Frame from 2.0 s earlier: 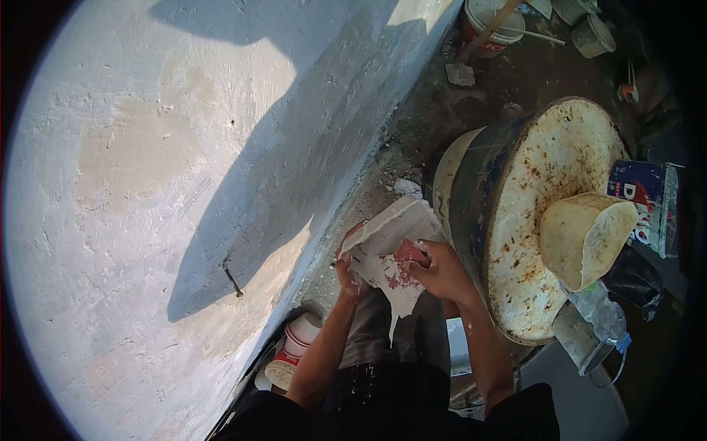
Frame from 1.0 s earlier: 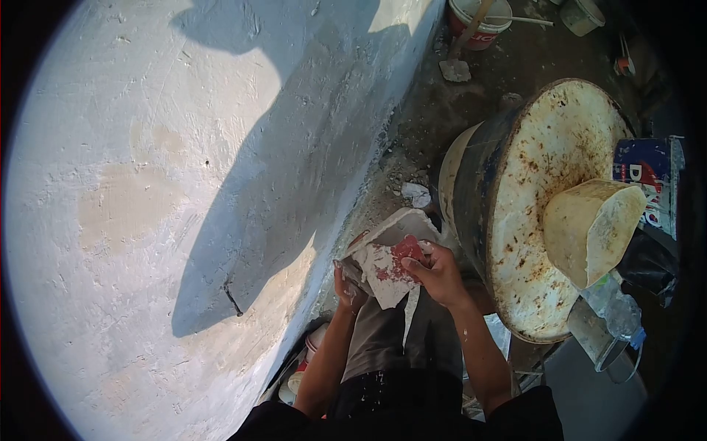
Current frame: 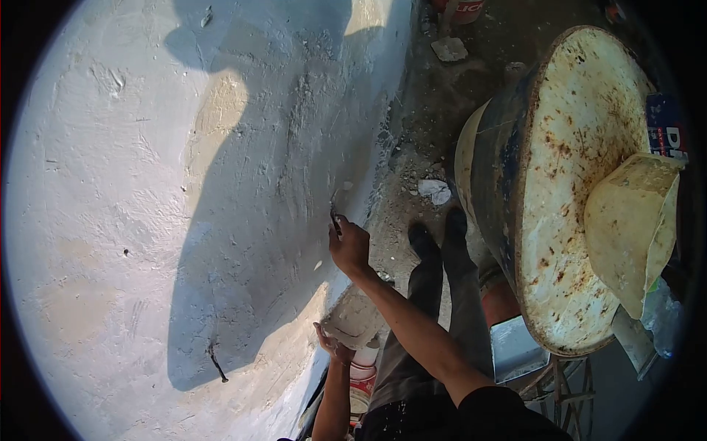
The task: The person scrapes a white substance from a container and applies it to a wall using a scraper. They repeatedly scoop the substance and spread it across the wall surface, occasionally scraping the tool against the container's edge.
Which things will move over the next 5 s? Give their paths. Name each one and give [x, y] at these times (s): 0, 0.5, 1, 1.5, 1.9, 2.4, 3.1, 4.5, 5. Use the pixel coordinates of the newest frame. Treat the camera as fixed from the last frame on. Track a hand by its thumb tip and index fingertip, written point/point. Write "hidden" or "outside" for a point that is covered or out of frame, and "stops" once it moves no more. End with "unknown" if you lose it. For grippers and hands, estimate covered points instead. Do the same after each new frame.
putty-coated rectangular plastic tray: [355, 315] [361, 313] [363, 319] [359, 326] [366, 321] [368, 319] [365, 325] [365, 338] [362, 347]
red putty scraper: [335, 216] [389, 201] [350, 209] [324, 245] [380, 188] [348, 213] [366, 192] [320, 266] [347, 225]
left hand: [315, 327]/[334, 309] [326, 332]/[330, 313] [319, 329]/[339, 313] [321, 333]/[341, 314] [319, 331]/[337, 316] [327, 332]/[339, 315] [326, 339]/[331, 323] [321, 342]/[348, 324] [317, 354]/[340, 336]
right hand: [335, 228]/[337, 219] [387, 209]/[389, 200] [353, 215]/[350, 206] [330, 259]/[330, 246] [379, 192]/[380, 185] [347, 221]/[347, 214] [370, 198]/[369, 191] [325, 279]/[324, 269] [351, 232]/[350, 222]

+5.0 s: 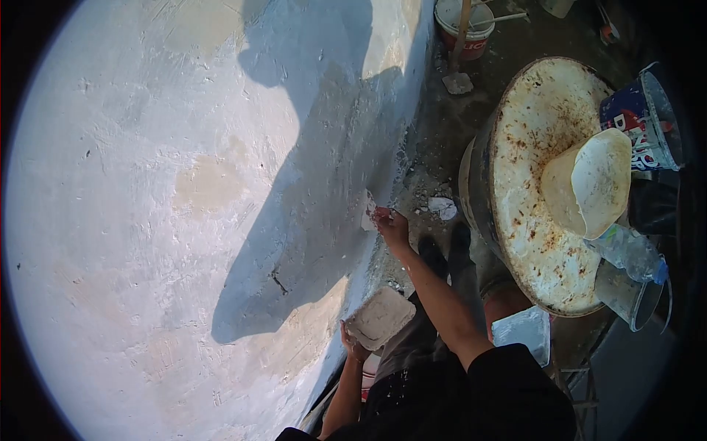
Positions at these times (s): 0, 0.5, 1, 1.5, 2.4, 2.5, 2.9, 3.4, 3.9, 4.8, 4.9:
putty-coated rectangular plastic tray: [380, 319] [378, 315] [378, 318] [377, 322] [376, 324] [376, 324] [373, 322] [381, 305] [382, 299] [394, 294] [409, 295]
red putty scraper: [373, 213] [359, 225] [341, 248] [344, 255] [343, 258] [337, 262] [317, 286] [291, 319] [315, 287] [464, 319] [494, 319]
left hand: [341, 321]/[361, 310] [338, 321]/[360, 309] [338, 321]/[362, 308] [342, 321]/[365, 311] [344, 319]/[370, 309] [344, 318]/[370, 309] [339, 319]/[360, 307] [334, 319]/[355, 306] [333, 314]/[355, 301] [342, 300]/[374, 281] [351, 302]/[385, 281]
right hand: [377, 218]/[376, 211] [362, 232]/[359, 227] [347, 257]/[344, 250] [348, 264]/[350, 258] [345, 266]/[345, 258] [339, 272]/[339, 264] [313, 291]/[314, 287] [294, 329]/[297, 324] [316, 296]/[318, 292] [480, 327]/[483, 306] [510, 327]/[515, 307]

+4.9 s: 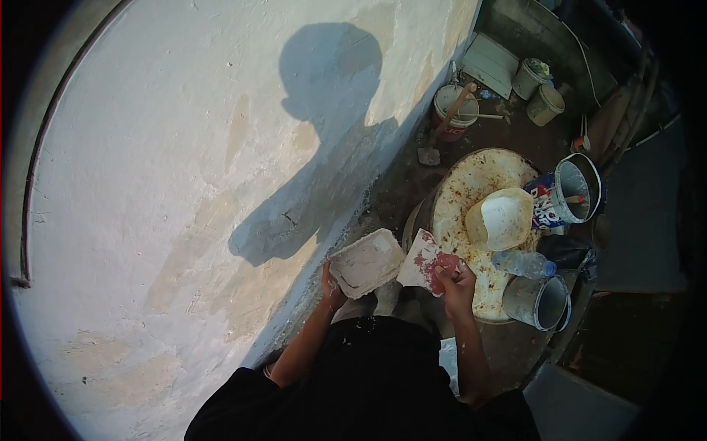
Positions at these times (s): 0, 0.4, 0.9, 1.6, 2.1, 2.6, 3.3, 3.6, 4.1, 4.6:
putty-coated rectangular plastic tray: [367, 263] [416, 278] [437, 292] [419, 305] [390, 345] [377, 365] [370, 378] [369, 379] [362, 375] [362, 362]
red putty scraper: [428, 263] [465, 274] [468, 299] [461, 310] [406, 346] [374, 369] [374, 380] [363, 385] [355, 394] [363, 381]
left hand: [326, 258]/[351, 252] [381, 274]/[410, 265] [404, 298]/[425, 282] [384, 310]/[410, 291] [347, 347]/[379, 330] [337, 363]/[366, 348] [335, 376]/[363, 358] [332, 375]/[361, 359] [325, 372]/[355, 358] [330, 365]/[347, 352]
right hand: [438, 268]/[441, 259] [475, 281]/[476, 272] [472, 301]/[473, 290] [471, 305]/[469, 300] [415, 350]/[415, 337] [384, 373]/[382, 363] [380, 380]/[382, 371] [367, 387]/[366, 377] [361, 394]/[353, 388] [371, 380]/[367, 372]

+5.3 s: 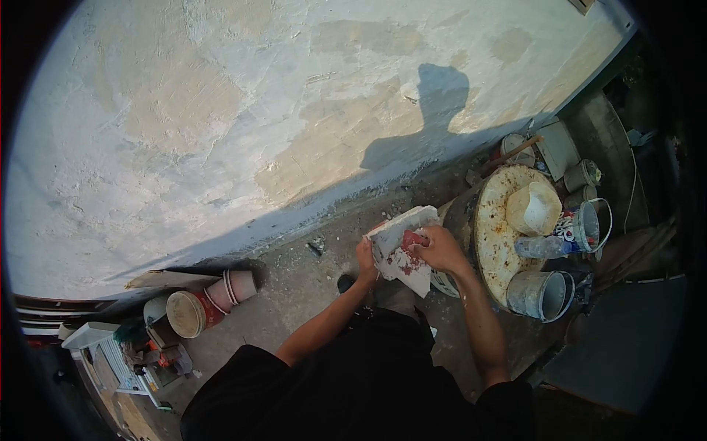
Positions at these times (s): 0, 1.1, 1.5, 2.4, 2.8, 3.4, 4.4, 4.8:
putty-coated rectangular plastic tray: [397, 236] [378, 233] [370, 224] [308, 219] [250, 248] [239, 241] [234, 250] [230, 252]
red putty scraper: [410, 256] [386, 256] [377, 240] [348, 196] [262, 177] [268, 194] [253, 190] [245, 177]
left hand: [365, 237]/[383, 226] [344, 239]/[367, 227] [338, 233]/[360, 220] [272, 221]/[299, 210] [220, 239]/[244, 236] [208, 233]/[232, 230] [207, 237]/[230, 236] [206, 239]/[229, 239]
right hand: [414, 248]/[416, 242] [391, 246]/[389, 245] [383, 229]/[379, 226] [358, 191]/[354, 187] [257, 181]/[261, 182] [265, 201]/[269, 198] [252, 197]/[254, 197] [237, 181]/[241, 184]

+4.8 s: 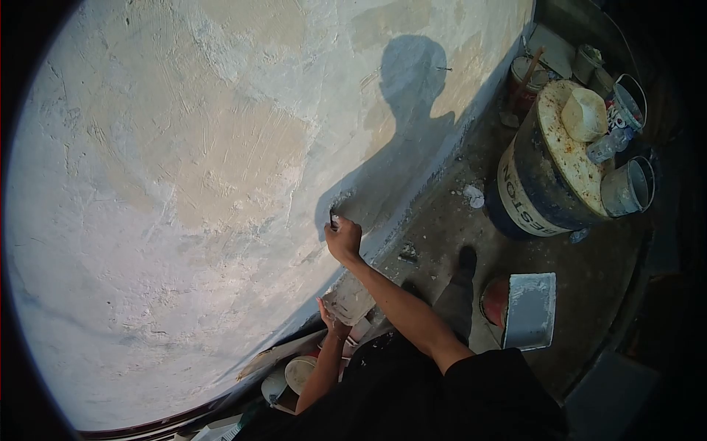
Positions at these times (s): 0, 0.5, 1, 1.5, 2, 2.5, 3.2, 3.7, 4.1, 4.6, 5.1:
putty-coated rectangular plastic tray: [349, 299] [355, 291] [348, 297] [354, 290] [346, 297] [349, 290] [345, 291] [359, 276] [384, 260] [405, 259] [416, 256]
red putty scraper: [334, 216] [368, 219] [310, 212] [359, 209] [315, 217] [319, 220] [321, 207] [377, 230] [438, 247] [443, 256] [444, 258]
left hand: [318, 298]/[341, 286] [320, 297]/[343, 283] [316, 298]/[339, 286] [317, 297]/[341, 282] [314, 299]/[336, 287] [313, 297]/[337, 282] [312, 298]/[332, 283] [321, 282]/[342, 266] [343, 267]/[361, 254] [363, 259]/[384, 247] [375, 254]/[399, 243]
right hand: [327, 225]/[332, 225] [369, 223]/[369, 221] [305, 226]/[310, 230] [362, 217]/[364, 215] [313, 226]/[313, 225] [329, 230]/[330, 225] [316, 212]/[319, 216] [389, 236]/[387, 227] [450, 247]/[449, 240] [451, 248]/[456, 239] [454, 247]/[453, 236]

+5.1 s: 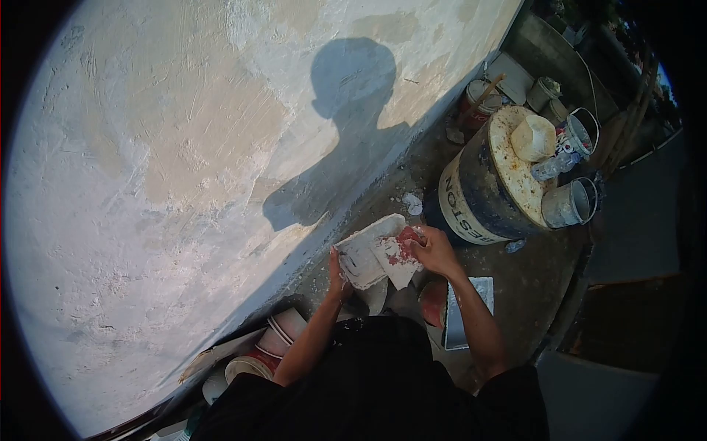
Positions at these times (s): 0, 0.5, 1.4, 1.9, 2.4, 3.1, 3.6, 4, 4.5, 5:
putty-coated rectangular plastic tray: [368, 251] [374, 250] [372, 248] [373, 244] [371, 242] [370, 242] [365, 242] [365, 238] stops
red putty scraper: [399, 252] [411, 239] [420, 244] [410, 253] [392, 261] [402, 255] [396, 259] [397, 257] [415, 230] [403, 244]
left hand: [329, 247]/[351, 239] [334, 245]/[356, 236] [331, 253]/[351, 237] [333, 249]/[350, 234] [332, 248]/[349, 234] [335, 253]/[347, 233] stops
right hand: [409, 242]/[408, 232] [418, 236]/[410, 224] [425, 233]/[428, 227] [415, 242]/[417, 238] [396, 252]/[397, 244] [410, 242]/[411, 238] [401, 249]/[401, 241] [404, 246]/[405, 241] [423, 220]/[425, 216] [408, 232]/[411, 227]

